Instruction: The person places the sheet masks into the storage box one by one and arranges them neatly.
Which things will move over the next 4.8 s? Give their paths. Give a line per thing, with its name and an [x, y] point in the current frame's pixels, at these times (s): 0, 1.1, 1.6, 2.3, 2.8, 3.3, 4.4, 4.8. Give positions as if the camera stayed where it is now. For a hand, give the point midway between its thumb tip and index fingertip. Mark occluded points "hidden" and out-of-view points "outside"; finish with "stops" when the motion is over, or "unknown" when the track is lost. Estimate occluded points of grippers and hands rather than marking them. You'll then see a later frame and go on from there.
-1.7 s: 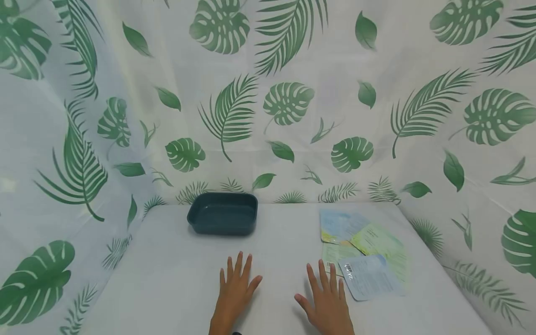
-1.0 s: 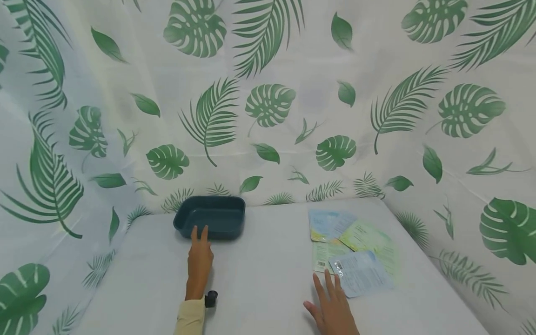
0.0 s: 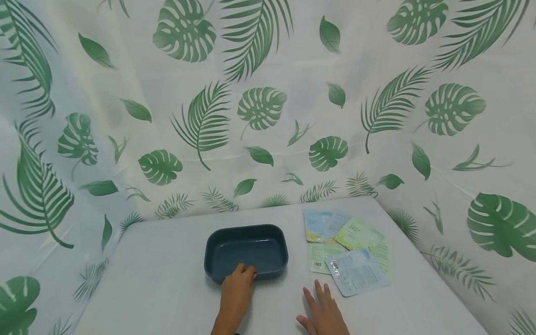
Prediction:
dark teal storage box: [246, 252] [255, 256] stops
pale blue sheet mask packet: [357, 272] [357, 272] [351, 270] [349, 273] [345, 263] [310, 247] [257, 256] [256, 257]
left hand: [265, 273] [230, 265] [234, 265] stops
right hand: [310, 303] [337, 288] [371, 269] [376, 267] [373, 253] [337, 238] [279, 242] [279, 243]

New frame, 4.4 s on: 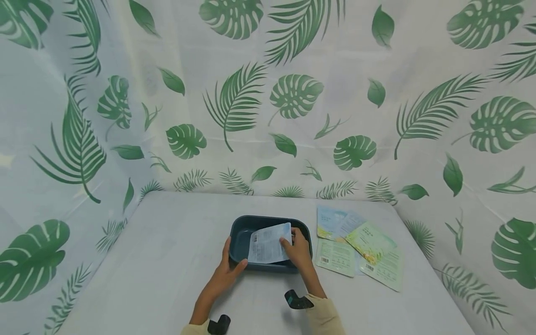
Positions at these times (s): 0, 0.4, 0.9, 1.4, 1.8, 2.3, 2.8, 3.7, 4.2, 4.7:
pale blue sheet mask packet: [270, 244] [268, 244] [264, 249] [261, 250] stops
right hand: [294, 234] [293, 235] [292, 239] [290, 242] [290, 242] [289, 245] [288, 250] [288, 247] [288, 242] [292, 234]

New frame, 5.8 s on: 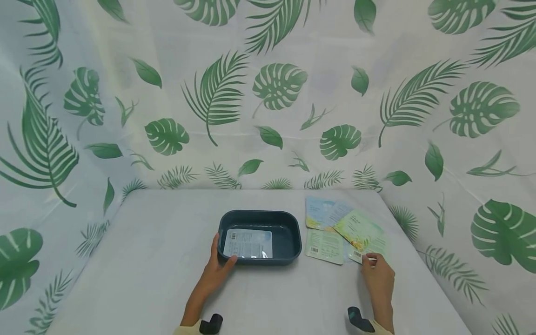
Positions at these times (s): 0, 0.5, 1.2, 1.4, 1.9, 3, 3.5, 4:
green and yellow floral sheet mask packet: [359, 230] [359, 230] [359, 230] [359, 230] [358, 229] [362, 239] [358, 246] [344, 250]
right hand: [375, 256] [390, 266] [385, 259] [381, 252] [375, 244] [388, 252] [385, 248] [367, 256]

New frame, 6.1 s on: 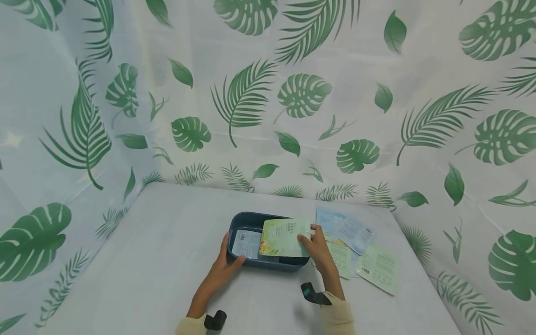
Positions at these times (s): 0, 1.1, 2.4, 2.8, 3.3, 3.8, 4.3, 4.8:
green and yellow floral sheet mask packet: [285, 237] [262, 245] stops
right hand: [311, 230] [292, 240] [287, 248] [287, 249] [288, 247] [288, 244] [290, 240] [324, 233]

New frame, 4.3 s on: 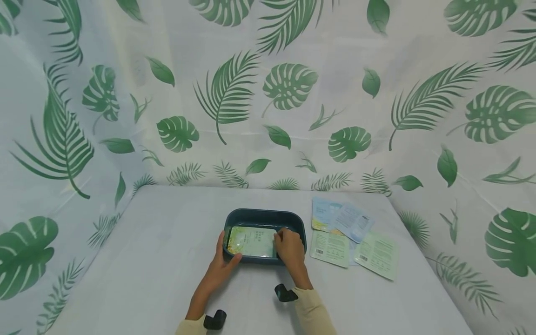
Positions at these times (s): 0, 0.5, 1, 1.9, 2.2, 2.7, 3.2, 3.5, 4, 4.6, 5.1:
pale green sheet mask packet: [330, 248] [330, 248] [330, 248] [331, 249] [331, 251] [334, 256] [333, 256] [331, 258] [334, 265] [338, 266] [313, 235]
right hand: [285, 235] [319, 225] [352, 248] [350, 247] [350, 248] [356, 252] [357, 256] [361, 249] [357, 253] [366, 252] [339, 228]

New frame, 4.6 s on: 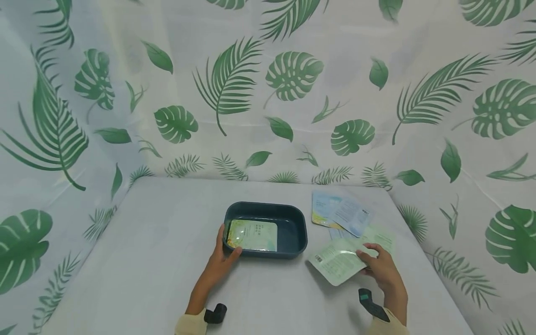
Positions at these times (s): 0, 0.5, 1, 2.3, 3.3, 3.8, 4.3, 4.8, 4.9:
pale green sheet mask packet: [339, 261] [314, 230] [270, 231] [256, 236] stops
right hand: [367, 247] [341, 223] [294, 226] [285, 232] [282, 237] [283, 239] [284, 235] [285, 233] [286, 231]

